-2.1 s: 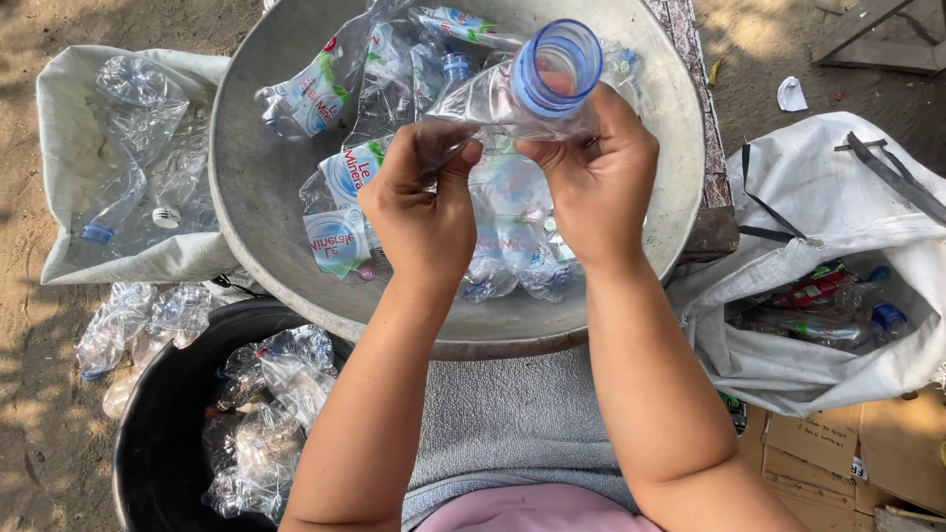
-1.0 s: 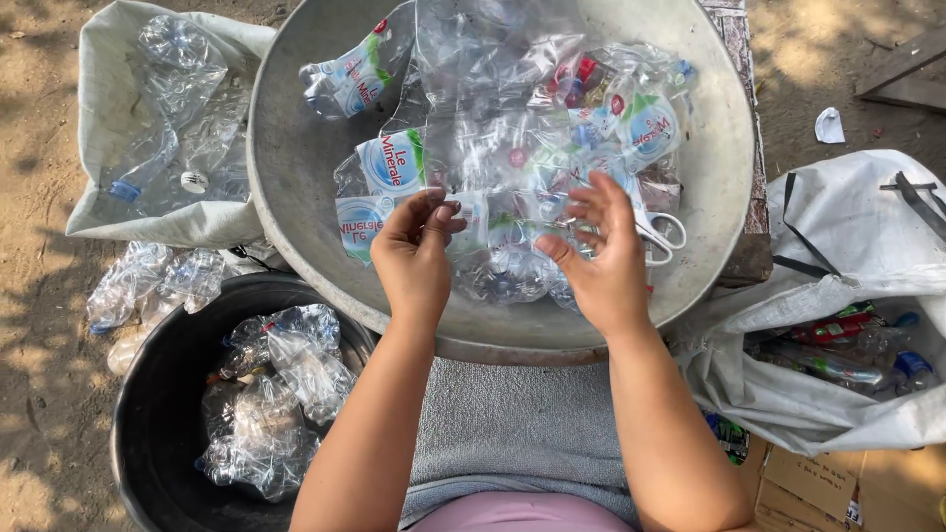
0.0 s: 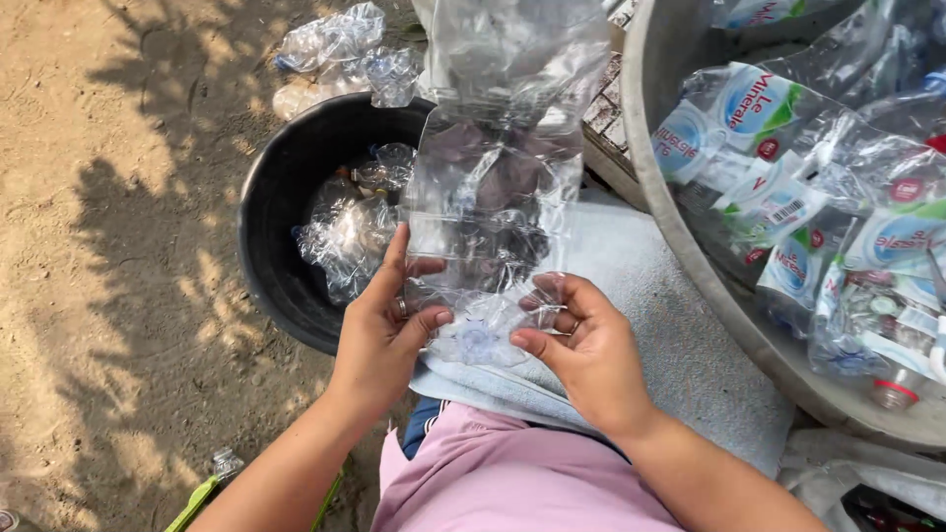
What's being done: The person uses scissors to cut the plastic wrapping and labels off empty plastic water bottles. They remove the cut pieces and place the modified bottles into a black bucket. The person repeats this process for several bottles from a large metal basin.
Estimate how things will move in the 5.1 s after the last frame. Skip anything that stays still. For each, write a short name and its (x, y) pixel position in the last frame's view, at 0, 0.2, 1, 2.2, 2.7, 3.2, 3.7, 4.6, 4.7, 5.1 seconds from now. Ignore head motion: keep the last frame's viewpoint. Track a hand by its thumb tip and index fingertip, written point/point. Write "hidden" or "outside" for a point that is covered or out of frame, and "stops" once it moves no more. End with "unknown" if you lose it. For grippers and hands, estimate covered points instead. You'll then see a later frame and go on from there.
clear crushed bottle with blue neck: (495, 185) (412, 220) (424, 233) hidden hidden hidden hidden hidden hidden hidden
white-handled scissors: (937, 288) (937, 288) (937, 288) (902, 318) outside outside (916, 296) (904, 315) (889, 305) (847, 302)
large flattened clear plastic bottle: (798, 126) (798, 126) (798, 126) (798, 126) (798, 126) (798, 126) (719, 128) (850, 109) (835, 121) (832, 128)
Le Minerale plastic label: (757, 106) (757, 106) (757, 106) (757, 106) (757, 106) (757, 106) (703, 114) (830, 101) (819, 115) (821, 122)
left hand: (449, 312)/(397, 224) (365, 307)/(322, 265) (418, 318)/(373, 243) (851, 173)/(866, 161) (816, 209)/(856, 154) (825, 258)/(818, 257) (677, 89)/(688, 69) (767, 101)/(771, 86) (760, 106)/(771, 93) (765, 109)/(778, 104)
right hand: (510, 339)/(533, 281) (466, 335)/(491, 283) (537, 335)/(542, 279) (885, 359)/(922, 350) (926, 356)/outside (921, 331)/outside (917, 327)/outside (857, 344)/(868, 310) (882, 346)/(833, 298) (847, 353)/(805, 318)

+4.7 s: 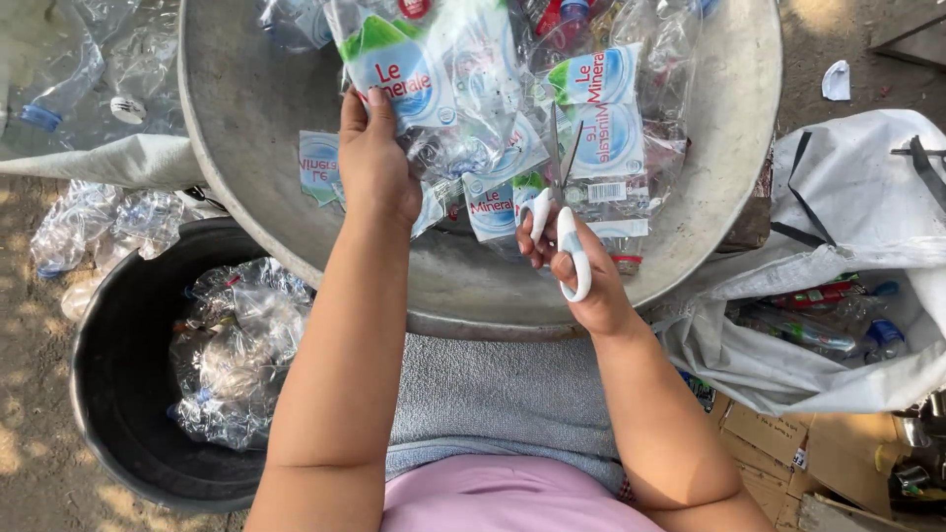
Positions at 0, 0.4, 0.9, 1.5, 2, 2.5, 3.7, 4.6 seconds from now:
white-handled scissors: (560, 207) (530, 223) (532, 230) (558, 195) (612, 175) (655, 131) (508, 210) (501, 207)
large flattened clear plastic bottle: (429, 71) (429, 80) (444, 90) (469, 73) (465, 50) (554, 93) (414, 62) (406, 67)
Le Minerale plastic label: (414, 74) (418, 80) (434, 90) (451, 76) (453, 54) (540, 111) (405, 73) (400, 83)
left hand: (371, 95)/(379, 72) (374, 96)/(393, 78) (395, 97)/(418, 90) (469, 139)/(431, 81) (502, 133)/(409, 36) (521, 145)/(496, 78) (359, 91)/(361, 63) (343, 93)/(335, 57)
right hand: (557, 259)/(527, 225) (543, 280)/(521, 256) (544, 290)/(520, 270) (555, 246)/(531, 235) (531, 215)/(583, 154) (584, 161)/(625, 124) (504, 264)/(491, 253) (504, 268)/(497, 267)

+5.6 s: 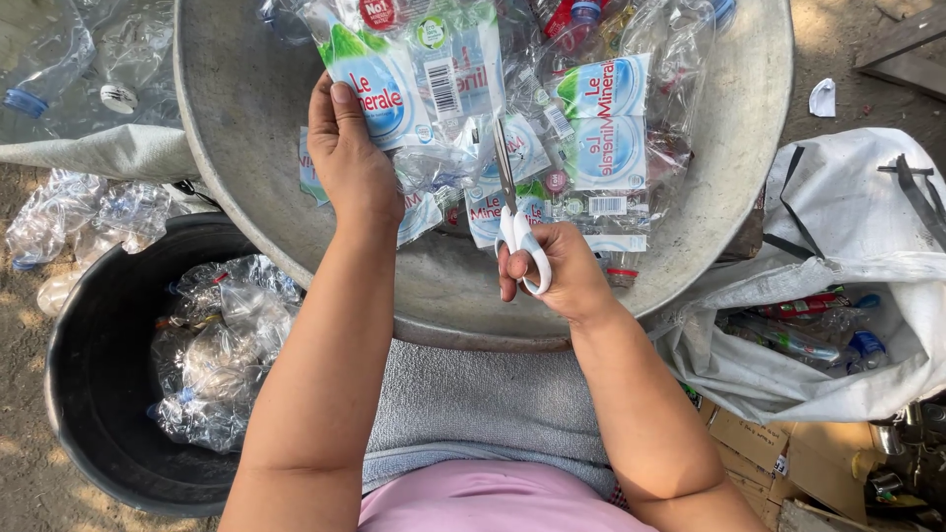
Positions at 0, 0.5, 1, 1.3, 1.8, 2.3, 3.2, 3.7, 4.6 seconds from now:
white-handled scissors: (511, 211) (510, 210) (508, 215) (505, 214) (503, 215) (505, 213) (527, 203) (529, 199) (544, 193)
large flattened clear plastic bottle: (414, 71) (417, 72) (424, 80) (425, 83) (427, 85) (431, 86) (441, 98) (453, 95) (476, 105)
Le Minerale plastic label: (406, 86) (409, 87) (417, 94) (419, 94) (420, 96) (423, 97) (434, 109) (445, 113) (465, 124)
left hand: (337, 90)/(348, 67) (342, 90)/(344, 65) (347, 91)/(343, 61) (348, 94)/(348, 65) (346, 92)/(345, 61) (350, 93)/(352, 62) (362, 94)/(356, 61) (378, 98)/(368, 62) (399, 100)/(392, 66)
right hand: (504, 271)/(513, 270) (499, 269)/(508, 268) (493, 276)/(498, 267) (486, 274)/(492, 269) (490, 271)/(486, 272) (501, 259)/(484, 268) (526, 245)/(516, 260) (527, 245)/(517, 255) (535, 239)/(527, 250)

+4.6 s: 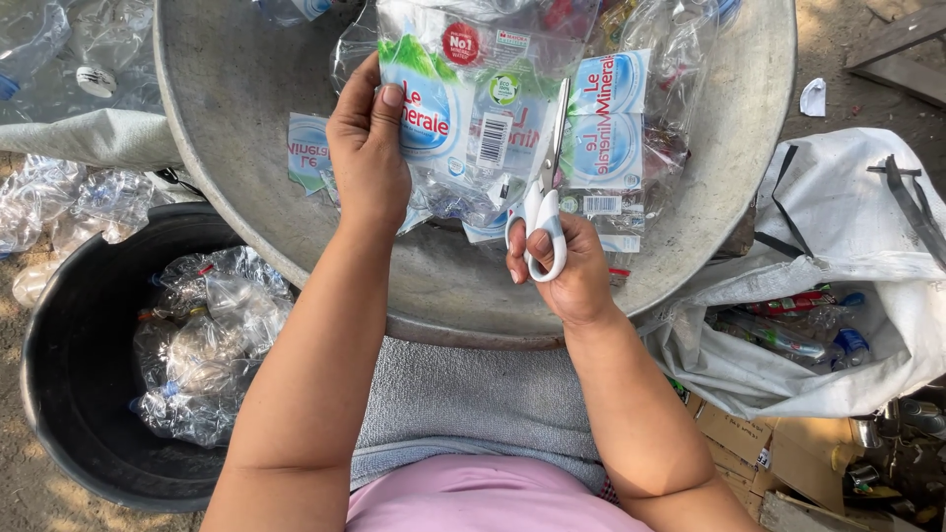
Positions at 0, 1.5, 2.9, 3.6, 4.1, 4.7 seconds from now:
white-handled scissors: (545, 189) (533, 209) (568, 196) (571, 196) (666, 215) (627, 245)
large flattened clear plastic bottle: (476, 96) (428, 77) (488, 112) (490, 103) (416, 68) (454, 64)
Le Minerale plastic label: (464, 115) (422, 92) (477, 134) (477, 122) (401, 71) (443, 96)
left hand: (396, 88)/(389, 52) (354, 83)/(352, 52) (411, 101)/(407, 66) (406, 96)/(408, 65) (328, 57)/(344, 24) (364, 69)/(372, 39)
right hand: (535, 236)/(525, 248) (551, 261)/(509, 262) (580, 245)/(537, 222) (563, 243)/(552, 254) (666, 259)/(687, 234) (577, 218)/(613, 184)

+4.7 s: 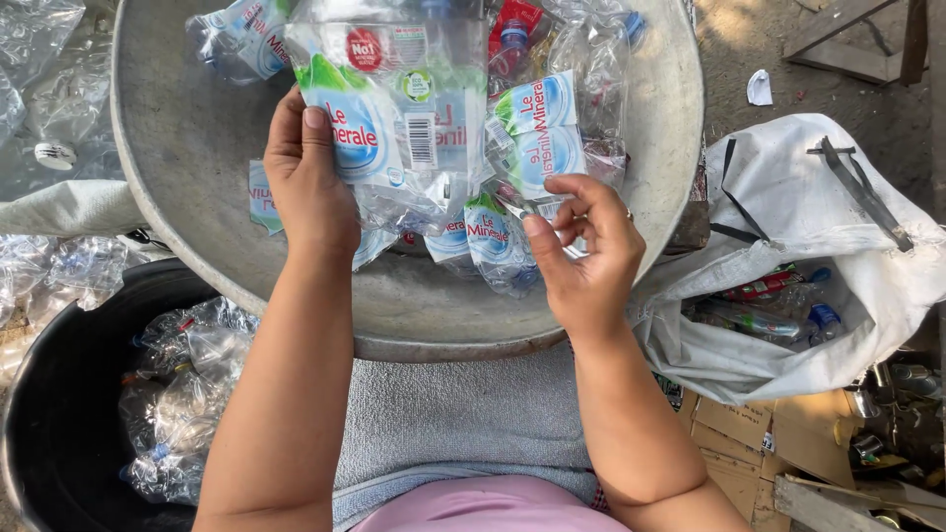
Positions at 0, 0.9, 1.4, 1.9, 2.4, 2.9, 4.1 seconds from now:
large flattened clear plastic bottle: (396, 96) (409, 135) (447, 130) (419, 135) (317, 55) (268, 74) (438, 129)
Le Minerale plastic label: (390, 126) (466, 149) (466, 198) (540, 165) (506, 138) (505, 144) (565, 173)
left hand: (312, 112)/(318, 85) (383, 144)/(400, 132) (423, 160)/(380, 125) (364, 156)/(352, 145) (327, 133)/(334, 124) (345, 151)/(354, 106) (391, 160)/(383, 139)
right hand: (526, 220)/(553, 185) (519, 170)/(514, 169) (512, 175)/(504, 179) (591, 165)/(586, 164) (635, 159)/(630, 155) (632, 167)/(629, 163) (509, 173)/(530, 121)

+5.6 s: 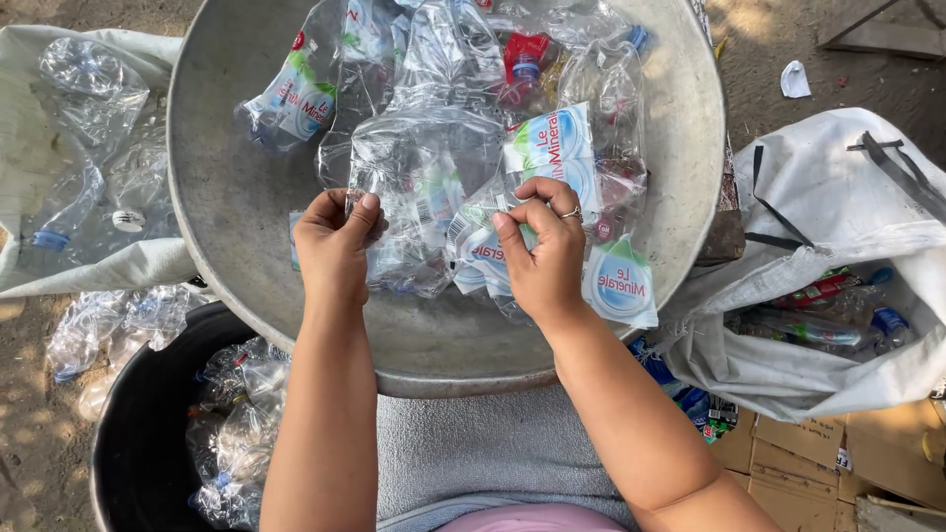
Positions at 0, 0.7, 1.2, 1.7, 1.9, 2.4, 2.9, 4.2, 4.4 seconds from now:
large flattened clear plastic bottle: (426, 155) (385, 138) (362, 134) (344, 131) (323, 129) (306, 126) (348, 136) (435, 134) (434, 127)
Le Minerale plastic label: (562, 259) (521, 244) (509, 240) (486, 242) (480, 242) (478, 229) (532, 211) (508, 230) (508, 230)
left hand: (370, 194)/(365, 202) (337, 184)/(336, 198) (325, 189)/(326, 203) (306, 196)/(310, 207) (289, 197)/(293, 209) (271, 197)/(277, 210) (302, 186)/(303, 200) (376, 200)/(384, 200) (397, 211)/(391, 185)
right hand: (496, 211)/(509, 231) (477, 222)/(497, 245) (479, 221)/(499, 246) (484, 222)/(501, 247) (490, 220)/(508, 244) (547, 195)/(548, 220) (589, 188)/(653, 164) (479, 240)/(492, 221) (484, 232)/(497, 214)

